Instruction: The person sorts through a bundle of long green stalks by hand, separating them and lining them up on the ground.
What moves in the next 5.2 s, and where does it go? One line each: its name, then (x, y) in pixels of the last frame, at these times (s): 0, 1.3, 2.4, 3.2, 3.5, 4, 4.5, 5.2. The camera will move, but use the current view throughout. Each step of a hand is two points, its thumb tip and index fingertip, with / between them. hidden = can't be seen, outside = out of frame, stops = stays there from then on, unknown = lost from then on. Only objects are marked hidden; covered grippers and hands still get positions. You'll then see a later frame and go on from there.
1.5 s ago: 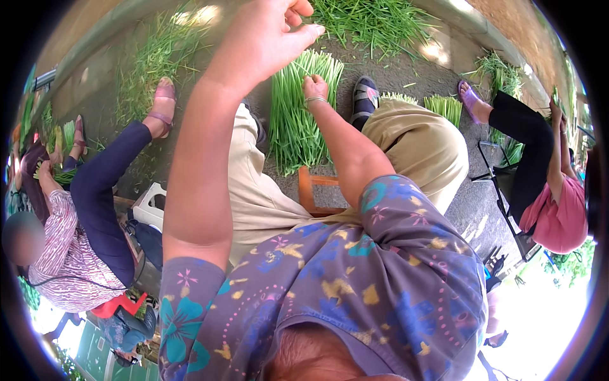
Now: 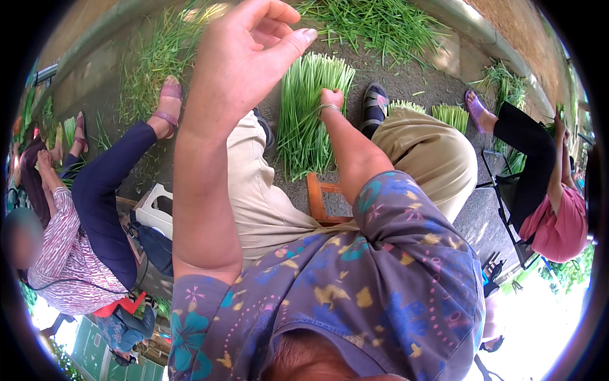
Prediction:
bunch of long green stalks: (329, 95) (357, 43) (380, 70) (381, 57) (359, 48) (361, 29) (361, 40) (358, 19)
left hand: (309, 35)/(297, 21) (338, 27)/(317, 10) (403, 92)/(390, 85) (398, 83)/(385, 80) (387, 1)/(388, 15) outside/(387, 2) outside (378, 36)/(380, 32)
right hand: (325, 89)/(333, 89) (346, 27)/(336, 35) (393, 20)/(378, 10) outside (351, 65)/(348, 24) (339, 64)/(337, 66) (354, 56)/(346, 22) (367, 15)/(375, 19)

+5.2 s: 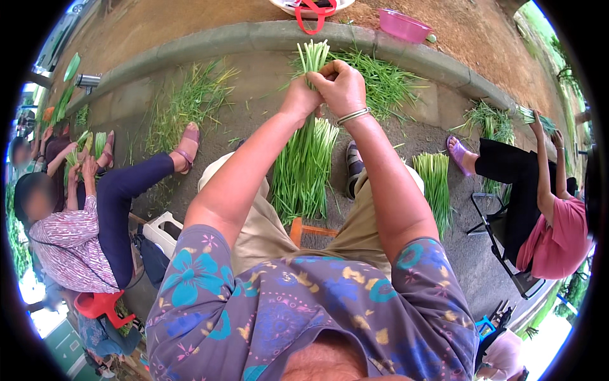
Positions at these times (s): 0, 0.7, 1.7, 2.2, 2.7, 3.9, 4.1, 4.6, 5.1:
bunch of long green stalks: (311, 81) (294, 96) (275, 78) (274, 79) (275, 82) (265, 84) (267, 84) (266, 85) (281, 94)
left hand: (329, 91)/(332, 89) (292, 51)/(291, 52) (244, 38)/(238, 51) (247, 38)/(243, 51) (238, 40)/(240, 49) (211, 35)/(218, 38) (217, 34)/(224, 38) (221, 32)/(228, 38) (244, 33)/(248, 39)
right hand: (313, 77)/(323, 78) (338, 60)/(339, 57) (291, 108)/(298, 103) (291, 106)/(299, 103) (285, 155)/(283, 157) (310, 99)/(311, 86) (301, 102)/(304, 93) (301, 97)/(306, 95) (307, 107)/(316, 108)

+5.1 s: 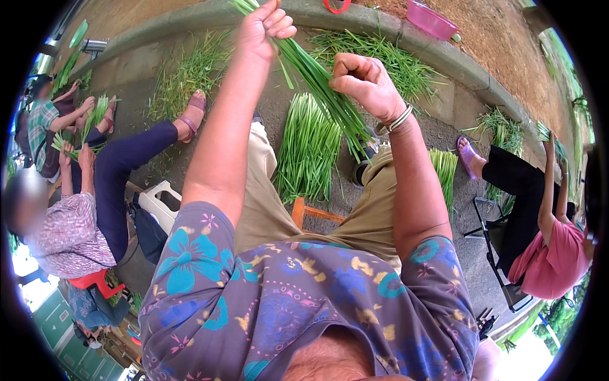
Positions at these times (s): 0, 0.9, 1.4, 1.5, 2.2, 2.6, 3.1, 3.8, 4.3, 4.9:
bunch of long green stalks: (306, 67) (282, 56) (292, 62) (296, 63) (293, 55) (289, 51) (293, 50) (290, 51) (304, 58) (286, 55)
left hand: outside/(275, 6) outside/(232, 6) outside/(256, 4) outside/(255, 5) outside/(237, 6) outside/(236, 9) outside/(241, 9) outside/(238, 14) outside/(254, 15) outside/(227, 4)
right hand: (334, 84)/(343, 86) (342, 79)/(352, 84) (369, 72)/(381, 81) (379, 72)/(388, 80) (388, 42)/(395, 43) (334, 65)/(335, 64) (326, 62)/(330, 68) (334, 55)/(332, 58) (345, 45)/(343, 50) (414, 42)/(428, 32)

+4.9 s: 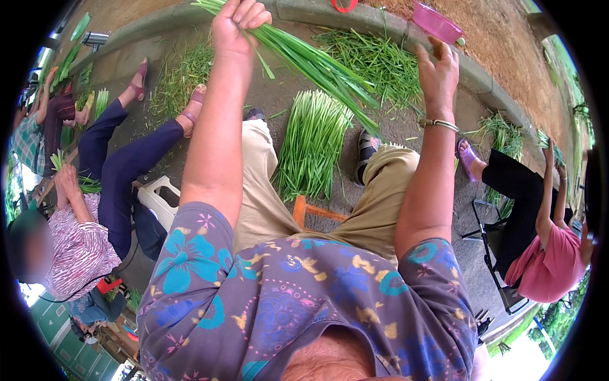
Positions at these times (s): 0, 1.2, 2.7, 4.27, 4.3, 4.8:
bunch of long green stalks: (295, 52) (294, 40) (292, 60) (307, 70) stops
left hand: outside (240, 1)/(241, 14) outside (338, 41)/(351, 41) (339, 43)/(351, 43) (343, 44)/(353, 47)
right hand: (422, 46)/(436, 36) (334, 66)/(335, 64) (348, 70)/(345, 64) (442, 57)/(437, 54) (444, 58)/(439, 54) (432, 57)/(451, 51)

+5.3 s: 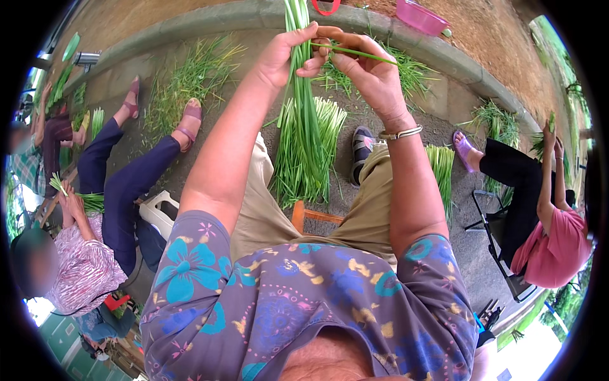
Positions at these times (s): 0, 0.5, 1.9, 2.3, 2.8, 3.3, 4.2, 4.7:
bunch of long green stalks: (302, 84) (310, 79) (324, 46) (322, 48) (323, 64) (320, 70) (319, 85) (321, 80)
left hand: (311, 23)/(338, 36) (315, 25)/(341, 31) (339, 51)/(336, 49) (336, 49)/(334, 44) (342, 58)/(340, 51) (345, 56)/(345, 51) (337, 56)/(342, 54) (347, 73)/(348, 68)
right hand: (336, 56)/(335, 39) (356, 45)/(351, 38) (334, 45)/(346, 48) (335, 44)/(341, 49) (346, 48)/(343, 53) (361, 39)/(355, 43) (418, 44)/(433, 40) (372, 41)/(378, 34)

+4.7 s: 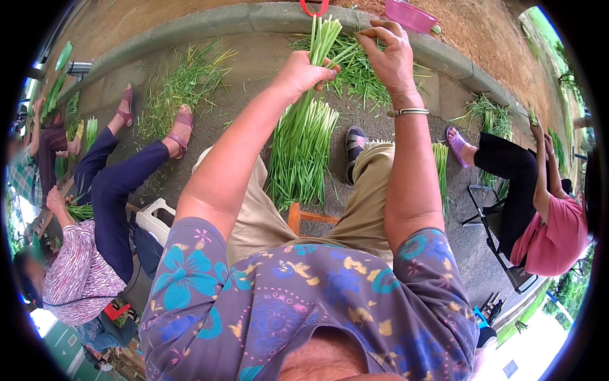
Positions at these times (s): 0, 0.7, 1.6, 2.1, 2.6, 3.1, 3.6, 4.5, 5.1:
bunch of long green stalks: (310, 81) (316, 88) (317, 91) (318, 90) (315, 87) (310, 80) (273, 58) (264, 42) (296, 54)
left hand: (336, 72)/(336, 68) (338, 65)/(344, 64) (339, 66)/(342, 62) (344, 71)/(349, 68) (337, 62)/(343, 63) (301, 26)/(308, 27) (227, 18)/(228, 23) (188, 23)/(194, 23) (276, 16)/(275, 26)
right hand: (359, 39)/(365, 32) (355, 38)/(353, 34) (343, 51)/(341, 51) (386, 34)/(376, 33) (427, 49)/(434, 47) (426, 45)/(427, 50) (397, 41)/(403, 51) (389, 38)/(387, 41) (300, 78)/(314, 45)

